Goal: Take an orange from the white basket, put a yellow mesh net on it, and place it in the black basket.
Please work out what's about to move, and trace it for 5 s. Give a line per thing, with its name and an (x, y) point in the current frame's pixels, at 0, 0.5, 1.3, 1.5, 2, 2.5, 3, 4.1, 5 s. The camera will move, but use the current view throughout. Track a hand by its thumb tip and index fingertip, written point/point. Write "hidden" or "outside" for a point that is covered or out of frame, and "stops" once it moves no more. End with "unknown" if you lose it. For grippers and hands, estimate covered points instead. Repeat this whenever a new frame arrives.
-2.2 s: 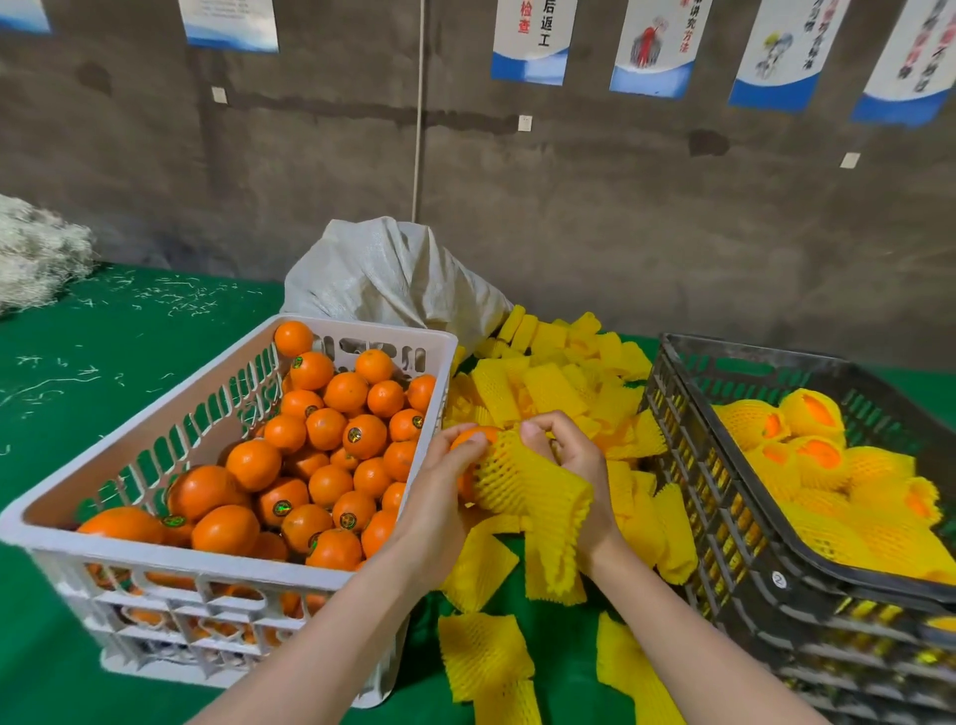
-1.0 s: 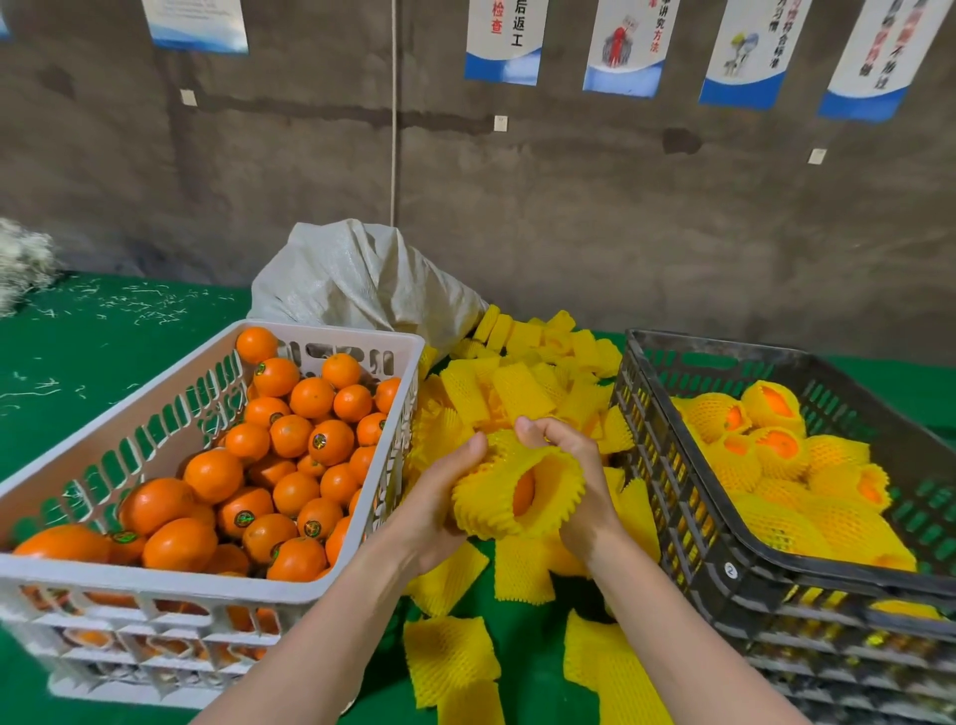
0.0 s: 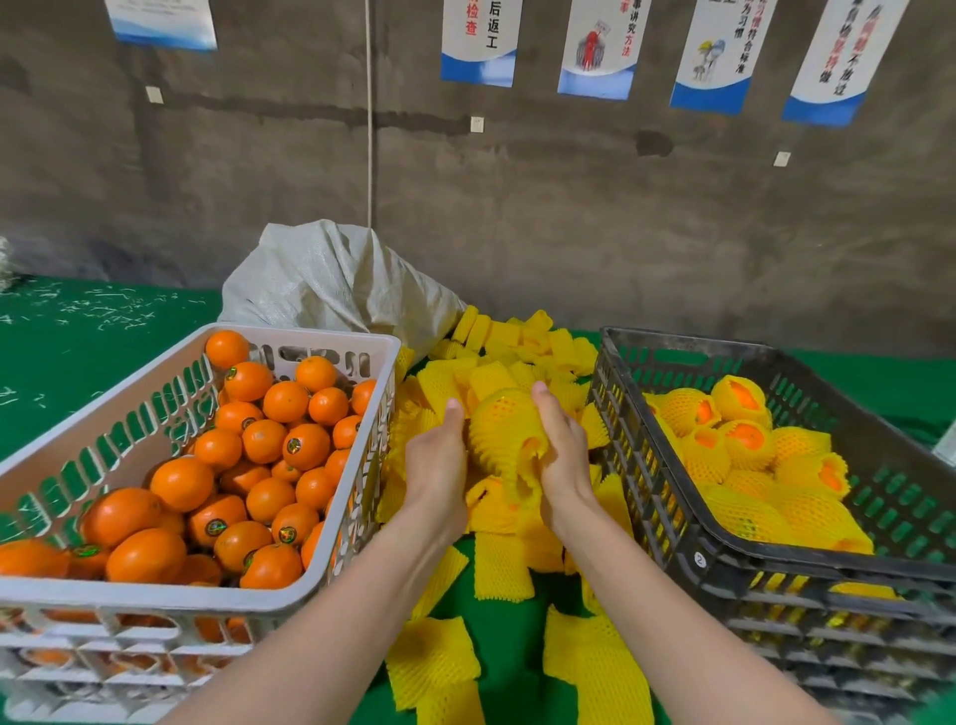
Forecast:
orange: (505, 429) (504, 443) (498, 458) (503, 457) (519, 434) (716, 409) (788, 393) (797, 403) (797, 403)
yellow mesh net: (508, 437) (506, 438) (495, 470) (499, 470) (520, 442) (715, 416) (785, 392) (797, 403) (797, 403)
left hand: (453, 393)/(475, 421) (458, 382)/(463, 435) (493, 401)/(533, 434) (503, 408)/(536, 445) (514, 385)/(517, 404) (657, 359)/(653, 363) (725, 495)/(724, 494) (591, 447)/(590, 437) (426, 454)/(421, 441)
right hand: (533, 381)/(515, 401) (526, 397)/(501, 408) (518, 410)/(534, 439) (534, 394)/(540, 434) (551, 397)/(550, 394) (695, 406)/(716, 364) (771, 403)/(805, 368) (620, 394)/(608, 379) (530, 459)/(531, 408)

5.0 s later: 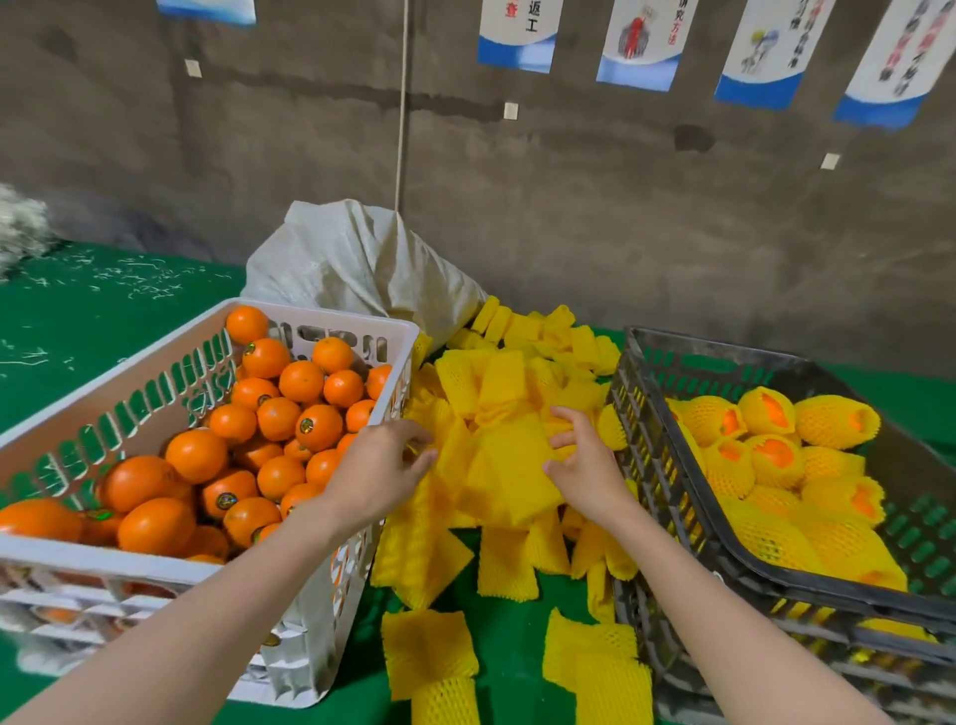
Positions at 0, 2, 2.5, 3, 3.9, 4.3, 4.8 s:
orange: hidden (330, 402) (414, 397) (498, 426) (479, 418) (504, 423) (517, 408)
yellow mesh net: (518, 466) (428, 390) hidden hidden (526, 486) (530, 457) (533, 464)
left hand: (437, 446)/(433, 432) (343, 422)/(334, 369) (436, 433)/(432, 346) (525, 428)/(500, 374) (517, 414)/(469, 373) (510, 414)/(488, 389) (511, 395)/(505, 374)
right hand: (544, 459)/(549, 406) (428, 388)/(400, 379) unknown

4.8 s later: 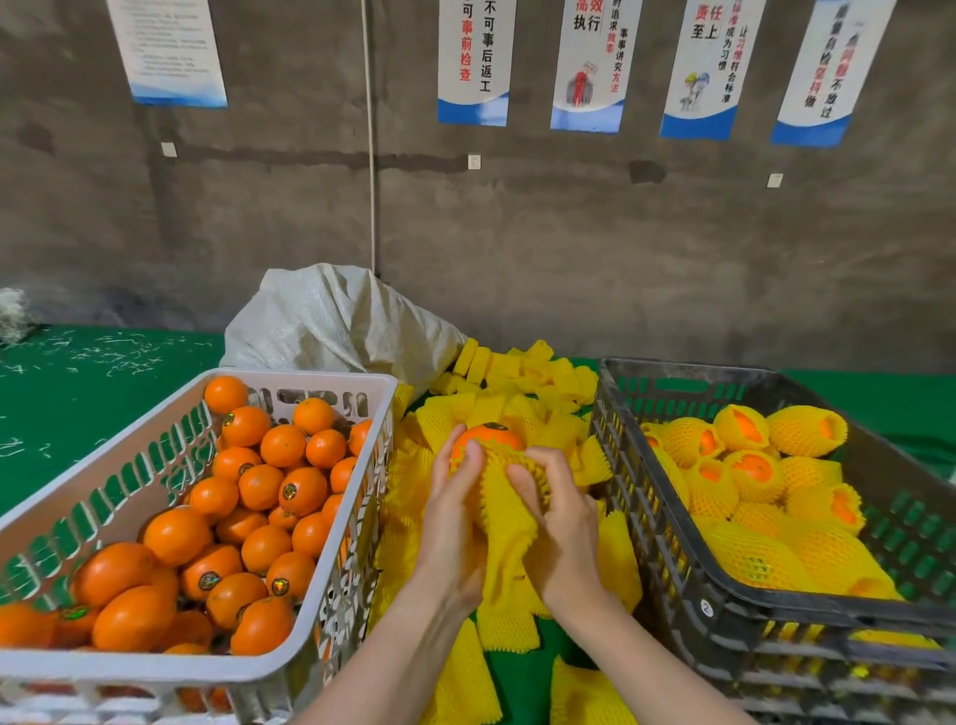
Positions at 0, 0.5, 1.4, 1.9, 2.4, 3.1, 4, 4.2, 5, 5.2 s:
orange: (488, 456) (493, 470) (492, 482) (520, 464) (513, 477) (505, 486) (504, 505) (512, 505) (529, 502) (563, 502)
yellow mesh net: (508, 511) (493, 499) (504, 494) (525, 473) (519, 480) (505, 486) (504, 502) (512, 502) (528, 504) (561, 502)
left hand: (479, 445)/(475, 423) (457, 430)/(515, 442) (462, 420)/(462, 447) (485, 451)/(504, 451) (473, 407)/(461, 465) (476, 438)/(534, 472) (498, 443)/(538, 472) (515, 442)/(531, 467) (483, 452)/(485, 482) (515, 458)/(521, 476)
right hand: (508, 465)/(508, 470) (535, 440)/(522, 454) (538, 426)/(488, 449) (543, 428)/(531, 442) (529, 431)/(499, 450) (536, 439)/(521, 447) (528, 429)/(515, 456) (535, 442)/(531, 458) (543, 525)/(545, 444) (522, 545)/(570, 447)

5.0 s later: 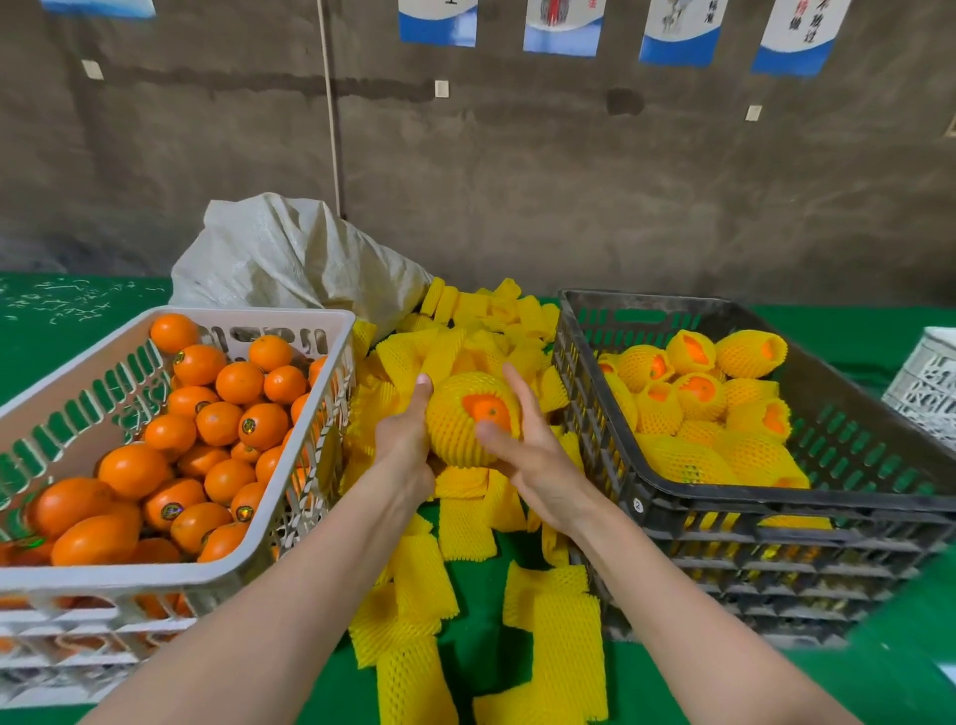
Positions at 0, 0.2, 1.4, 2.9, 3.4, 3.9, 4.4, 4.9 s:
orange: (474, 417) (502, 413) hidden hidden hidden hidden hidden hidden
yellow mesh net: (472, 419) (506, 413) (811, 483) hidden hidden hidden hidden hidden
orange: (224, 544) (224, 544) (224, 544) (224, 544) (229, 471) (233, 405) (235, 343) (283, 353)
left hand: (431, 373)/(436, 405) (463, 379)/(472, 398) (724, 464)/(698, 453) (167, 418)/(176, 418) unknown
right hand: (472, 426)/(490, 361) (462, 452)/(512, 362) (779, 474)/(813, 457) (205, 436)/(216, 433) (212, 454)/(216, 444) (385, 425)/(391, 399) (390, 444)/(414, 407) (421, 408)/(409, 377)

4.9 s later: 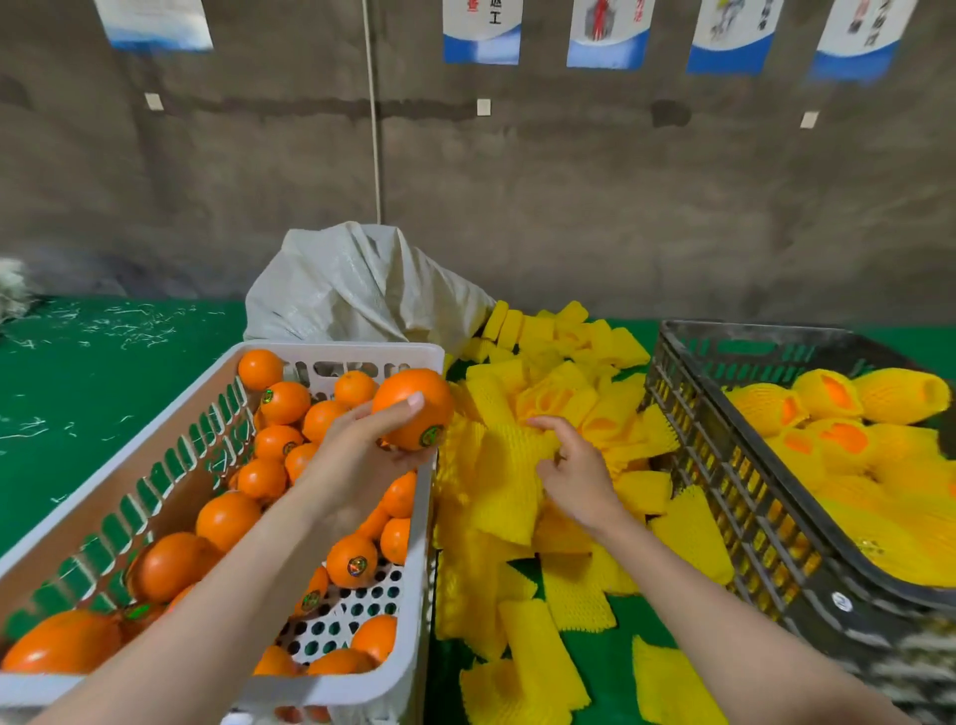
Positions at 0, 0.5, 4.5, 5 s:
orange: (412, 408) (578, 437) (625, 615) (660, 615)
yellow mesh net: (511, 478) (607, 519) (616, 608) (645, 605)
left hand: (418, 402)/(427, 393) (564, 413)/(537, 406) unknown
right hand: (544, 462)/(527, 426) (581, 496)/(583, 469) (652, 553)/(625, 565) unknown

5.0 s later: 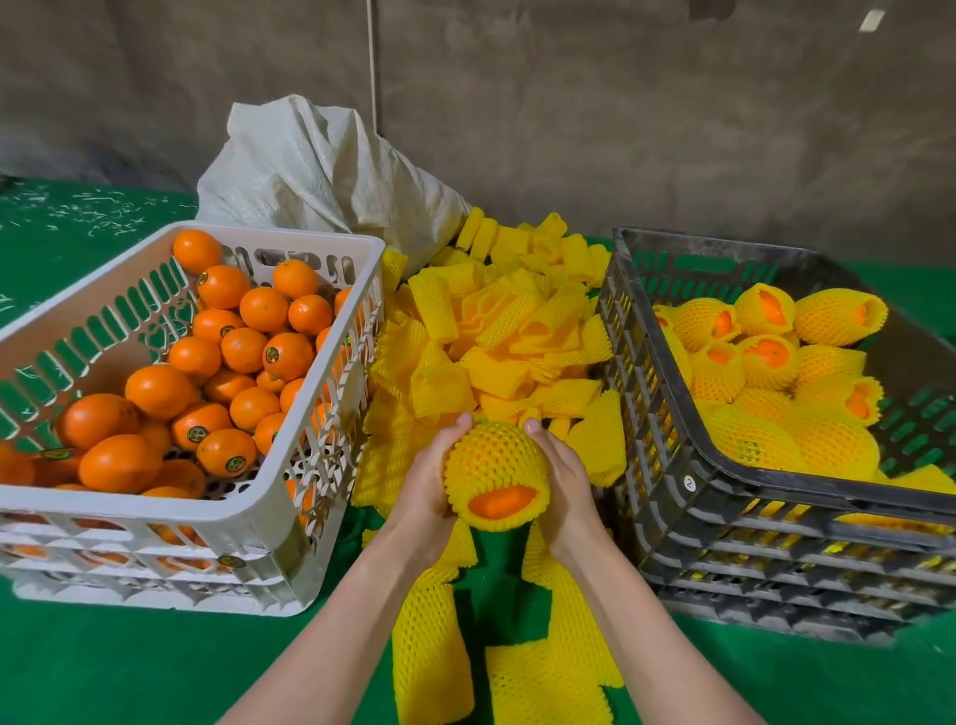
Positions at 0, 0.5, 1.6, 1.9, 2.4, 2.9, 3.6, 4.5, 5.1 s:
orange: (496, 475) (487, 456) hidden hidden hidden hidden hidden hidden hidden
orange: (264, 309) (264, 309) (264, 309) (264, 309) (264, 309) (264, 309) (224, 276) (393, 295) (358, 308)
left hand: (467, 424)/(498, 417) (462, 392)/(474, 415) (715, 423)/(716, 422) (641, 416)/(655, 400) (189, 297)/(213, 289) (207, 362)/(183, 372) (229, 388)/(231, 373) (424, 320)/(402, 249) (375, 294)/(362, 278)

